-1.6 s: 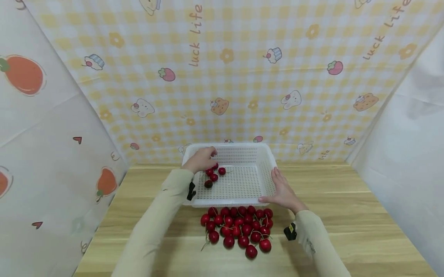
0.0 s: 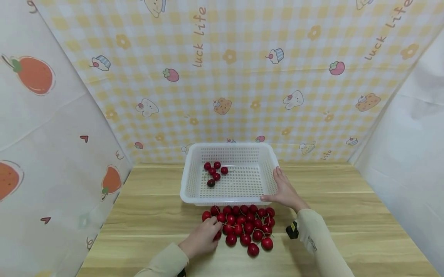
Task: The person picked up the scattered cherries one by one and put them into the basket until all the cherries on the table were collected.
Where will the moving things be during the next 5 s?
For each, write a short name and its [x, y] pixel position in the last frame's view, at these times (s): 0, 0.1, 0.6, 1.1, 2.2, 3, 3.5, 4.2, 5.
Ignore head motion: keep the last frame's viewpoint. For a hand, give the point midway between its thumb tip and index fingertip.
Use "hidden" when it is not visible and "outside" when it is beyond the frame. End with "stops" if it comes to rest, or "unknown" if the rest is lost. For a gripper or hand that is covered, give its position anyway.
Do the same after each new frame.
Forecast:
red cherry: [216, 235] [216, 235] [218, 234] hidden hidden [203, 171] stops
left hand: [217, 238] [216, 237] [218, 235] [223, 220] [201, 152] [203, 156] [208, 161] [206, 226] [202, 219]

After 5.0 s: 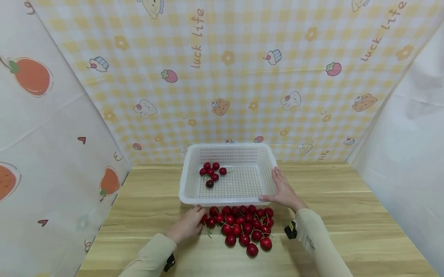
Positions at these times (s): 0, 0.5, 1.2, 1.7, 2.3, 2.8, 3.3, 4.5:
red cherry: [204, 219] [203, 221] [203, 221] [214, 225] [205, 158] [203, 159] [200, 184] [200, 184]
left hand: [201, 219] [201, 222] [201, 223] [214, 227] [204, 160] [200, 162] [200, 161] [214, 219]

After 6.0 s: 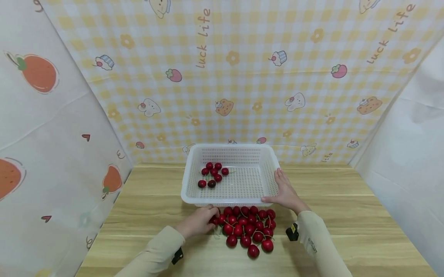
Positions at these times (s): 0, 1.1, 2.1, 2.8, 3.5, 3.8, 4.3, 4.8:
red cherry: [214, 220] [230, 158] [245, 168] stops
left hand: [214, 224] [229, 159] [234, 157] [232, 204] [234, 248] [232, 248] [232, 245] [237, 242]

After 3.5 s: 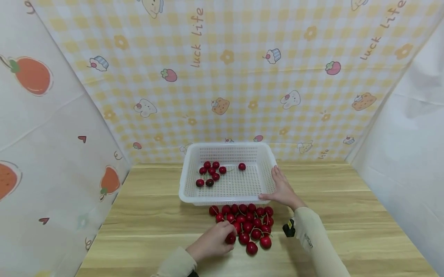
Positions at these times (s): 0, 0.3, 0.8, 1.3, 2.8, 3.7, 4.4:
red cherry: [230, 239] [230, 239] [230, 239] [234, 237] [233, 153] [229, 164] [229, 164]
left hand: [232, 245] [230, 246] [230, 243] [235, 240] [231, 154] [247, 186] [254, 251]

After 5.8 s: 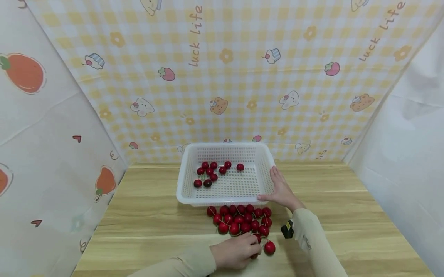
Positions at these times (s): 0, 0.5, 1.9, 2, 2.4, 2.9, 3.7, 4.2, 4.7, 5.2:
red cherry: [254, 254] [256, 247] [233, 158] [234, 161] [241, 176] stops
red cherry: [269, 248] [269, 248] [269, 248] [269, 248] [269, 248] [269, 248] hidden hidden hidden [235, 163]
left hand: [255, 260] [257, 252] [230, 160] [230, 159] [238, 162] [260, 224] [275, 260] [275, 260] [268, 241] [238, 168]

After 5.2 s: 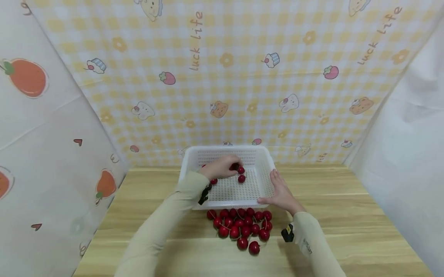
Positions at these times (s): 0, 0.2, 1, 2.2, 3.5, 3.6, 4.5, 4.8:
red cherry: [234, 166] [233, 162] [229, 178] stops
red cherry: [254, 248] [254, 248] [254, 248] hidden hidden hidden [235, 163] [231, 170]
left hand: [238, 171] [234, 166] [232, 169] [258, 257] [257, 235] [253, 218] [234, 166] [232, 166]

